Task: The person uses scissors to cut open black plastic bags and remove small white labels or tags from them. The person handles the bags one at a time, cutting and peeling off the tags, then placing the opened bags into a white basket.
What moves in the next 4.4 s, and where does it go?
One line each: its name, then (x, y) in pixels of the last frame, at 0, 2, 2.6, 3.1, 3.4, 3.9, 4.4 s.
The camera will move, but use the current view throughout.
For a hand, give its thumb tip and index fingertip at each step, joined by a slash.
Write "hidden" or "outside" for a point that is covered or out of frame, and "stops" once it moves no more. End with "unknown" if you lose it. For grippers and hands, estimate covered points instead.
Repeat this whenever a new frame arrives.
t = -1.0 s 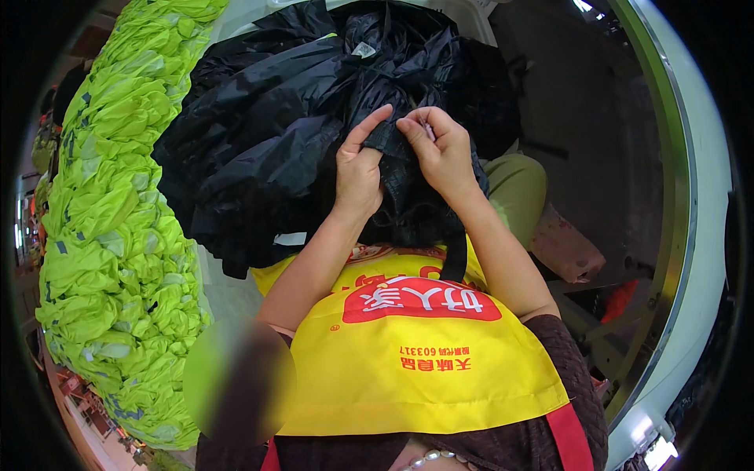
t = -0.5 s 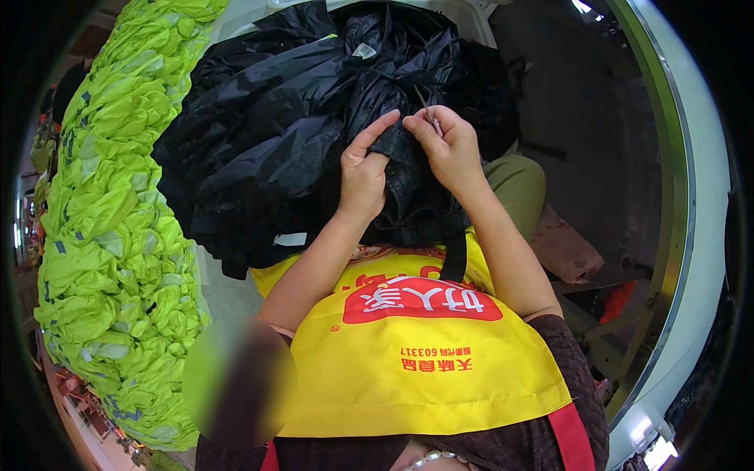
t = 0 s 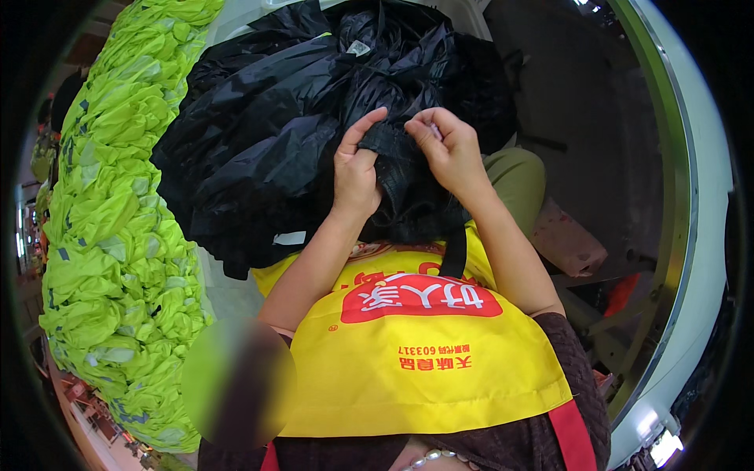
small thread snips (scissors): (435, 131) (509, 151) (507, 163) (499, 171) (493, 162) (441, 170) (509, 119)
tied bundle of black plastic-like garments: (333, 127) (345, 130) (347, 130) (351, 132) (353, 132) (347, 132) (349, 119)
left hand: (381, 140)/(384, 112) (312, 133)/(312, 116) (433, 158)/(420, 140) (445, 157)/(438, 152) (428, 151)/(414, 151) (430, 145)/(418, 151) (430, 188)/(441, 107)
right hand: (411, 127)/(417, 128) (498, 150)/(501, 162) (492, 160)/(495, 166) (486, 174)/(492, 172) (489, 169)/(495, 161) (447, 182)/(460, 186) (498, 123)/(510, 127)

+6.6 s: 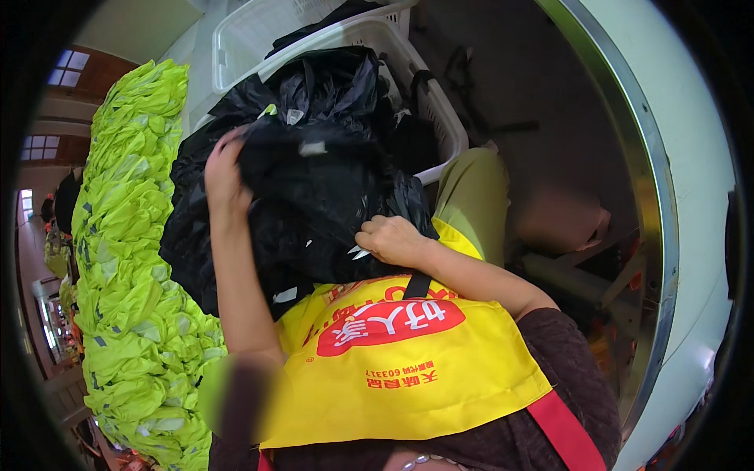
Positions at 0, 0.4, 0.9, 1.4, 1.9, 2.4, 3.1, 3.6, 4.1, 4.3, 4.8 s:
small thread snips (scissors): (360, 251) (386, 202) (375, 174) (388, 160) (385, 141) (393, 133) (388, 128) (367, 151) (413, 140) (397, 159) (424, 134)
tied bundle of black plastic-like garments: (300, 183) (285, 191) (283, 190) (276, 201) (281, 197) (286, 195) stops
left hand: (245, 136)/(256, 123) (268, 212)/(277, 210) (323, 189)/(320, 174) (352, 211)/(361, 221) (370, 218)/(370, 209) (384, 218)/(379, 219) (384, 206)/(376, 206) (377, 198)/(375, 192) (378, 189)/(380, 184) (380, 187)/(383, 179) (381, 191)/(378, 195)
right hand: (371, 246)/(370, 243) (378, 206)/(370, 187) (359, 176)/(377, 178) (364, 179)/(380, 179) (362, 161)/(372, 163) (367, 156)/(373, 155) (361, 150)/(367, 147) (349, 166)/(350, 171) (386, 157)/(379, 148) (370, 173)/(364, 165) (403, 133)/(395, 136)

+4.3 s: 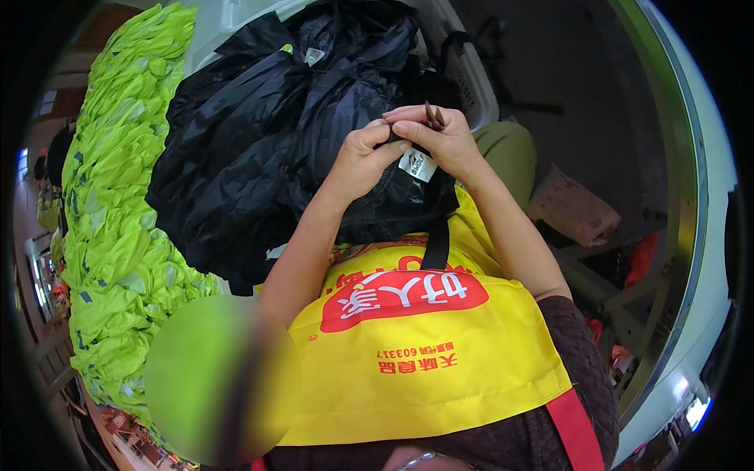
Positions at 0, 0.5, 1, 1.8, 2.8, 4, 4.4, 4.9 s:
small thread snips (scissors): (434, 117) (470, 96) (453, 134) (426, 148) (453, 111) (414, 135) (424, 179) (443, 154)
tied bundle of black plastic-like garments: (304, 139) (302, 141) (302, 140) (301, 139) (301, 141) (301, 143) (286, 149) (291, 144)
left hand: (408, 145)/(411, 136) (407, 149)/(403, 153) (403, 156)/(409, 152) (410, 164)/(418, 156) (411, 172)/(417, 165) (402, 191)/(396, 168) (317, 145)/(317, 133) (358, 136)/(358, 126)
right hand: (401, 127)/(393, 117) (448, 89)/(434, 91) (453, 148)/(453, 144) (429, 159)/(436, 161) (456, 119)/(449, 137) (415, 147)/(405, 137) (427, 174)/(419, 166) (416, 153)/(415, 142)

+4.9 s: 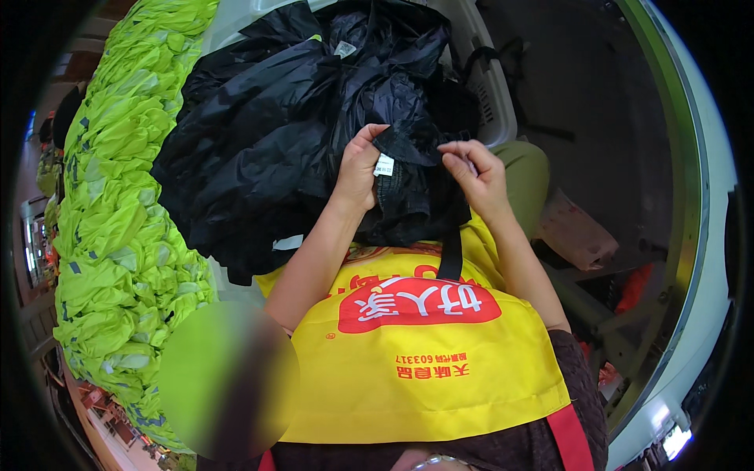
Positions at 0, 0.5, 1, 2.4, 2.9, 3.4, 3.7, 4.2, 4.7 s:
small thread snips (scissors): (470, 166) (432, 135) (439, 134) (456, 151) (459, 165) (461, 166) (438, 190) (401, 231) (556, 137)
tied bundle of black plastic-like garments: (318, 135) (317, 138) (320, 139) (322, 139) (325, 137) (327, 138) (325, 141) (313, 154) (317, 146)
left hand: (388, 137)/(388, 127) (393, 141)/(395, 130) (389, 143)/(394, 128) (439, 152)/(436, 152) (445, 153)/(441, 153) (449, 157)/(447, 151) (395, 110)/(398, 110) (344, 235)/(330, 183) (396, 174)/(389, 125)
right hand: (443, 162)/(443, 151) (400, 130)/(406, 125) (420, 138)/(425, 137) (465, 144)/(460, 151) (472, 172)/(480, 168) (465, 169)/(480, 173) (504, 139)/(506, 144) (419, 228)/(409, 214) (529, 133)/(530, 133)

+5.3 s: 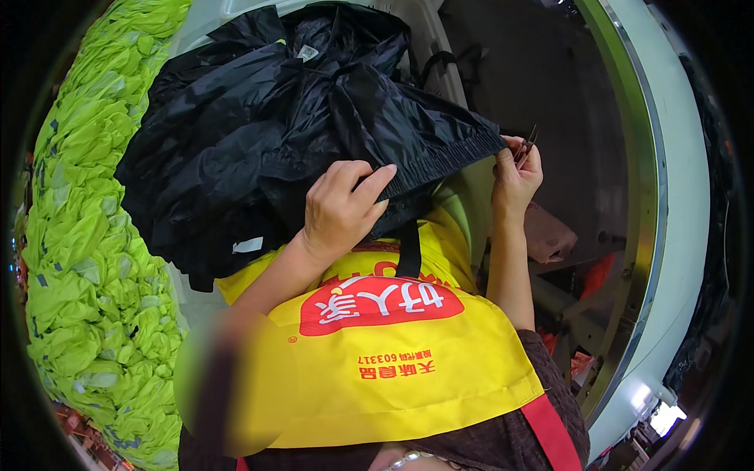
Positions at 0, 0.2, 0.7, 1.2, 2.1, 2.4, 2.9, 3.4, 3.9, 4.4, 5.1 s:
small thread snips (scissors): (527, 146) (517, 149) (489, 107) (446, 109) (511, 142) (694, 268) (657, 294) (650, 319) hidden hidden hidden
tied bundle of black plastic-like garments: (297, 139) (297, 139) (285, 133) (279, 129) (280, 125) (279, 125) (272, 135) (272, 135) (277, 124) (268, 116) (238, 139)
left hand: (374, 195)/(391, 170) (390, 181)/(408, 158) (256, 48)/(259, 52) (230, 88)/(234, 91) (349, 234)/(345, 226) (336, 231)/(335, 224) (200, 207)/(198, 201) (169, 129)/(159, 124) (198, 120)/(186, 119) (210, 135)/(196, 133) (458, 197)/(475, 216)
right hand: (499, 144)/(504, 140) (491, 147)/(495, 140) (468, 108)/(468, 108) (425, 108)/(425, 117) (506, 156)/(500, 149) (675, 269)/(688, 253) (660, 288)/(667, 288) (497, 122)/(490, 116) (358, 160)/(384, 142) (327, 87)/(338, 84) (270, 74)/(289, 90)

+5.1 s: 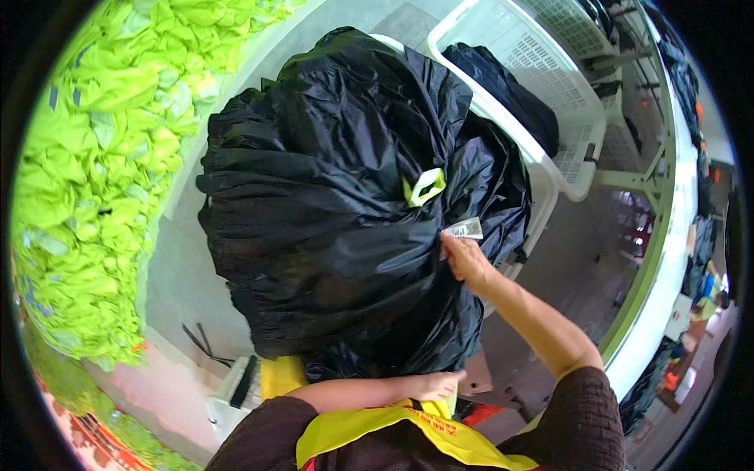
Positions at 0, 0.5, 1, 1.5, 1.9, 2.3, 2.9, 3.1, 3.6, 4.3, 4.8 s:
tied bundle of black plastic-like garments: (359, 206) (353, 260) hidden (418, 296) (465, 188) (477, 191) (463, 182) (464, 177) (457, 168) (441, 194) (465, 184)
left hand: (461, 377)/(456, 378) (412, 364)/(407, 318) outside/(242, 389) (271, 222)/(251, 169) (363, 250)/(358, 238) (445, 220)/(435, 235) (428, 234)/(424, 250) (421, 258)/(415, 267) (400, 238)/(392, 253) (397, 236)/(383, 239) (428, 282)/(410, 261)
right hand: (444, 231)/(443, 256) (405, 415)/(433, 407) unknown

